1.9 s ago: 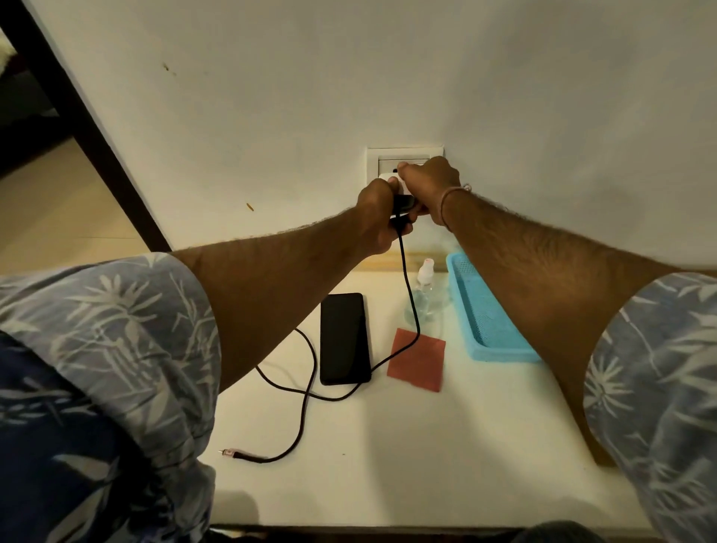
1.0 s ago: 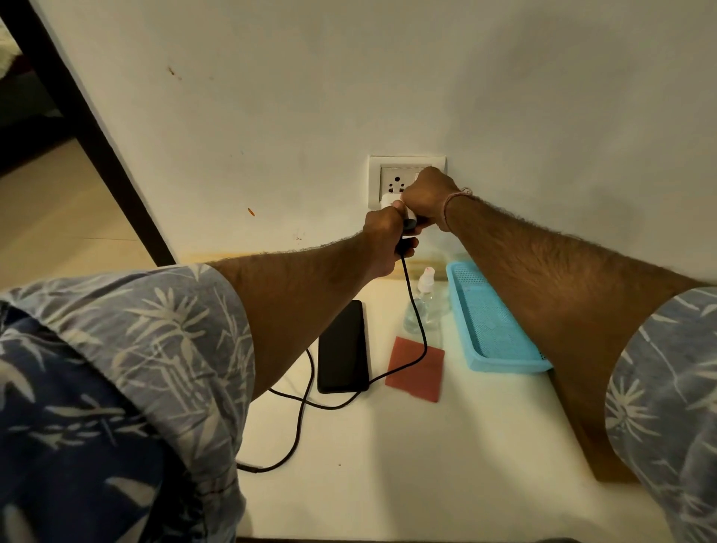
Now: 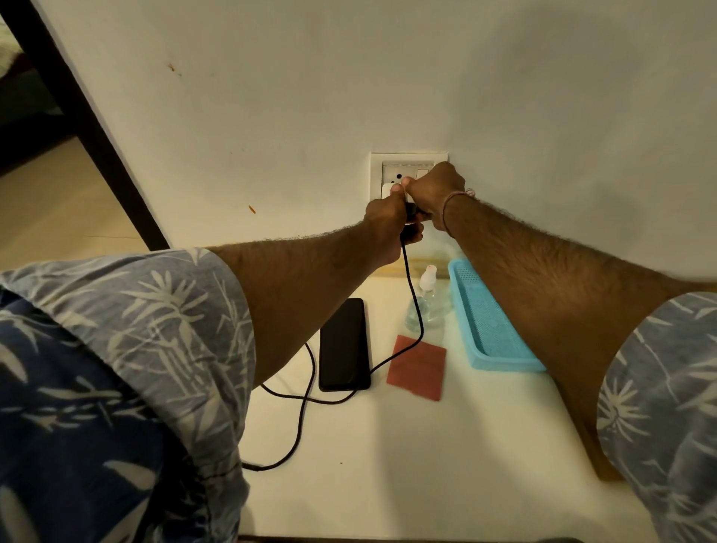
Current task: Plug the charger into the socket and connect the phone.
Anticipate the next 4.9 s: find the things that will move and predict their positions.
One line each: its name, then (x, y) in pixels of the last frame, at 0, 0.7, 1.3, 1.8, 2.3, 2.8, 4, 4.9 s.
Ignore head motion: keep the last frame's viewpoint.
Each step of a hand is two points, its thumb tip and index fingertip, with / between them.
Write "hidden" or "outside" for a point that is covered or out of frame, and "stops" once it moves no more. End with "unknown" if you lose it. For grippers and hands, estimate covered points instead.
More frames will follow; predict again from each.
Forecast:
black charging cable: (378, 366) (380, 362) (378, 363) (371, 374) (377, 388) (405, 412) (513, 434) (472, 469)
left hand: (395, 187)/(415, 208) (403, 182)/(410, 201) (395, 208)/(404, 213) (337, 351)/(324, 342) (324, 418)/(318, 414) (290, 393)/(294, 401) (318, 372)/(339, 371) (314, 352)/(377, 349)
right hand: (405, 179)/(422, 180) (402, 179)/(409, 188) (409, 193)/(408, 195) (399, 272)/(405, 260) (321, 433)/(319, 421) (467, 424)/(447, 433) (380, 451)/(377, 428) (392, 318)/(383, 311)

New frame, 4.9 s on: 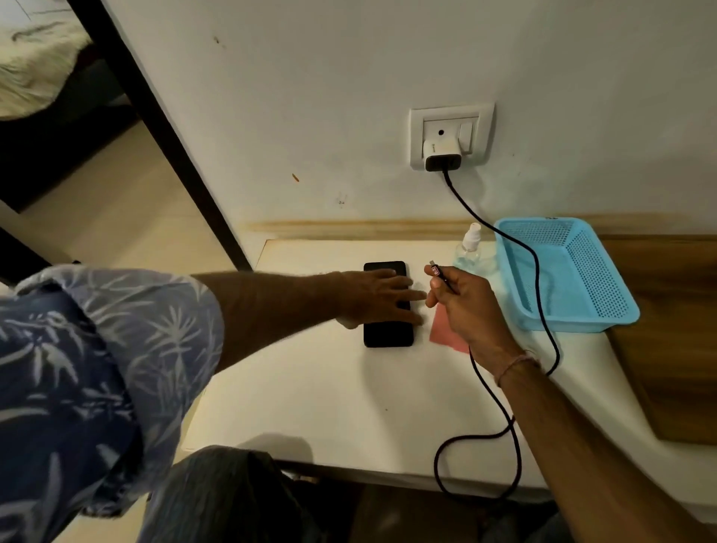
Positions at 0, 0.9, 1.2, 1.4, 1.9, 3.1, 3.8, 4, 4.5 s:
black charging cable: (515, 420) (509, 414) (510, 399) (511, 397) (507, 398) (507, 397) (511, 396) (513, 397) (504, 401)
black smartphone: (388, 305) (383, 276) (385, 276) (390, 274) (395, 272) (399, 274) (399, 276) (398, 282) (362, 270)
left hand: (359, 311)/(420, 309) (403, 306)/(372, 251) (406, 304)/(374, 250) (409, 305)/(379, 249) (412, 304)/(379, 249) (410, 305)/(383, 247) (402, 308)/(387, 250) (399, 311)/(388, 253) (327, 256)/(305, 244)
right hand: (435, 276)/(425, 270) (424, 263)/(422, 260) (407, 259)/(407, 256) (408, 261)/(408, 259) (406, 257)/(411, 258) (413, 268)/(416, 248) (423, 284)/(422, 245) (417, 308)/(401, 241) (393, 290)/(390, 235)

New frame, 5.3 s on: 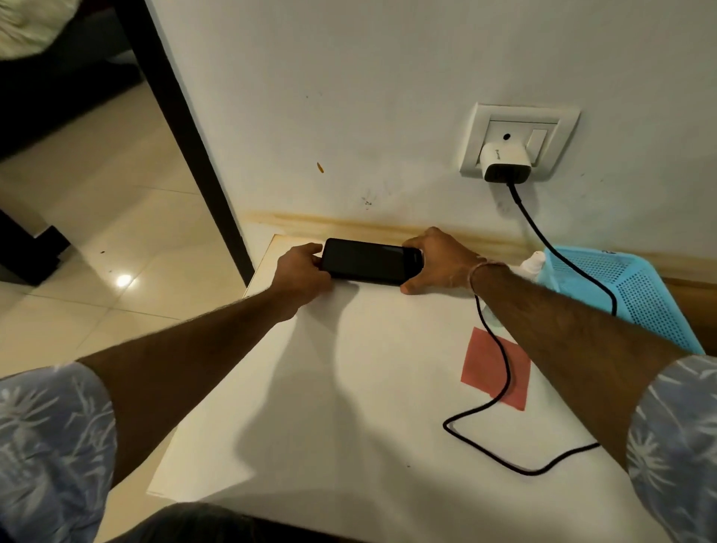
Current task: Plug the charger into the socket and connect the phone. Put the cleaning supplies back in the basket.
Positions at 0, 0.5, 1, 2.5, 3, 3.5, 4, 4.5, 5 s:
black charging cable: (521, 470) (516, 467) (512, 461) (552, 463) (552, 463) (547, 456) (477, 371) (379, 292) (370, 281)
left hand: (327, 284)/(324, 249) (330, 273)/(314, 250) (334, 274)/(301, 247) (419, 340)/(420, 293) (464, 318)/(464, 294) (482, 460)/(481, 411) (437, 414)/(414, 399) (340, 291)/(331, 301) (329, 281)/(328, 256)
right hand: (402, 291)/(406, 249) (388, 287)/(396, 235) (384, 273)/(404, 232) (532, 154)/(516, 155) (650, 205)/(628, 190) (604, 424)/(578, 402) (524, 351)/(512, 352) (408, 287)/(408, 286) (408, 276)/(408, 276)

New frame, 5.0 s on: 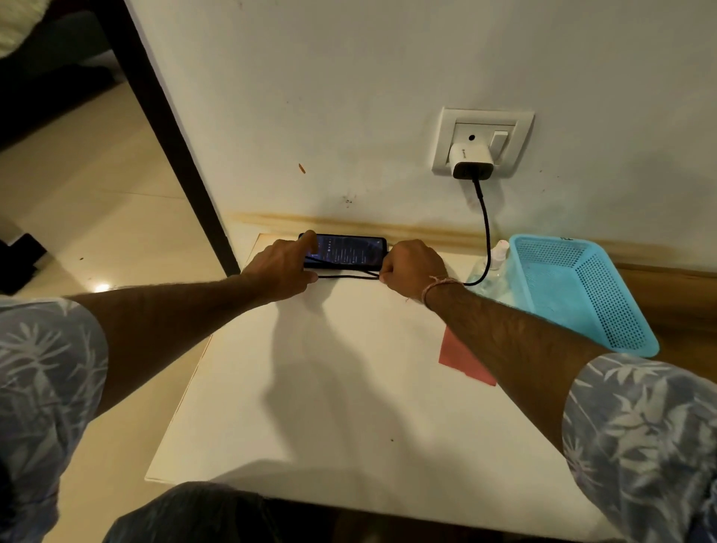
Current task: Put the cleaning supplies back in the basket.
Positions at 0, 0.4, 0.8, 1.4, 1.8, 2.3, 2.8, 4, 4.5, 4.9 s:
black charging cable: (353, 275) (364, 281) (364, 281) (365, 281) (368, 282) (367, 282) (370, 284) (368, 282) (389, 286) (389, 286)
left hand: (314, 277)/(312, 253) (317, 278)/(310, 272) (319, 274)/(296, 244) (322, 271)/(298, 238) (322, 271)/(299, 247) (325, 270)/(312, 226) (329, 267)/(338, 231) (326, 265)/(321, 222) (329, 265)/(316, 217) (395, 302)/(385, 272)
right hand: (388, 269)/(389, 269) (386, 258)/(391, 254) (398, 254)/(397, 247) (397, 255)/(394, 246) (398, 254)/(393, 250) (393, 253)/(391, 247) (391, 253)/(390, 247) (391, 261)/(392, 248) (401, 285)/(401, 263) (465, 313)/(464, 305)

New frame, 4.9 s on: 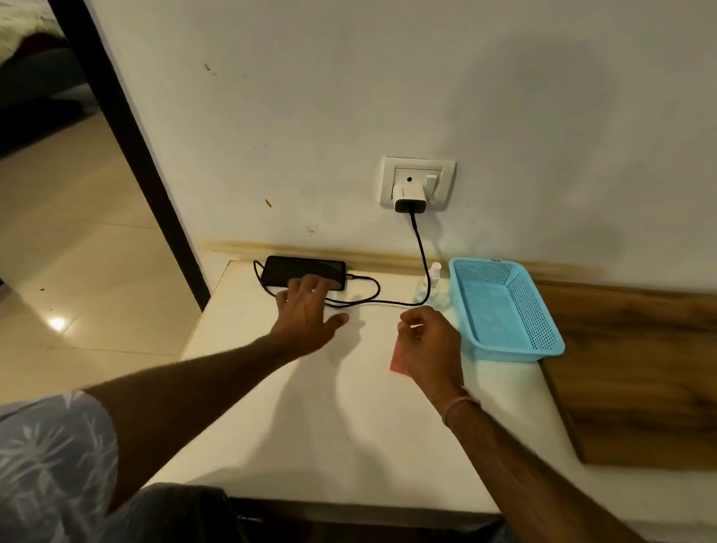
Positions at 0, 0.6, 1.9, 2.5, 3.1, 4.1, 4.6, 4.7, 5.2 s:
clear spray bottle: (428, 289) (428, 290) (481, 256) (478, 263) (476, 265) stops
red cleaning cloth: (401, 358) (401, 358) (401, 358) (401, 358) (401, 358) (445, 342) (513, 302) (504, 298) (483, 300)
left hand: (351, 317)/(342, 291) (421, 328)/(409, 297) (479, 277)/(474, 263) (477, 275)/(476, 274) (471, 297)/(475, 274) (442, 364)/(437, 338) (485, 323)/(460, 290) (480, 323)/(458, 291) (472, 328)/(453, 291)
right hand: (408, 323)/(407, 317) (414, 304)/(426, 285) (472, 268)/(485, 257) (474, 268)/(475, 264) (465, 282)/(480, 266) (440, 328)/(460, 304) (524, 295)/(533, 284) (518, 293)/(535, 278) (489, 288)/(497, 280)

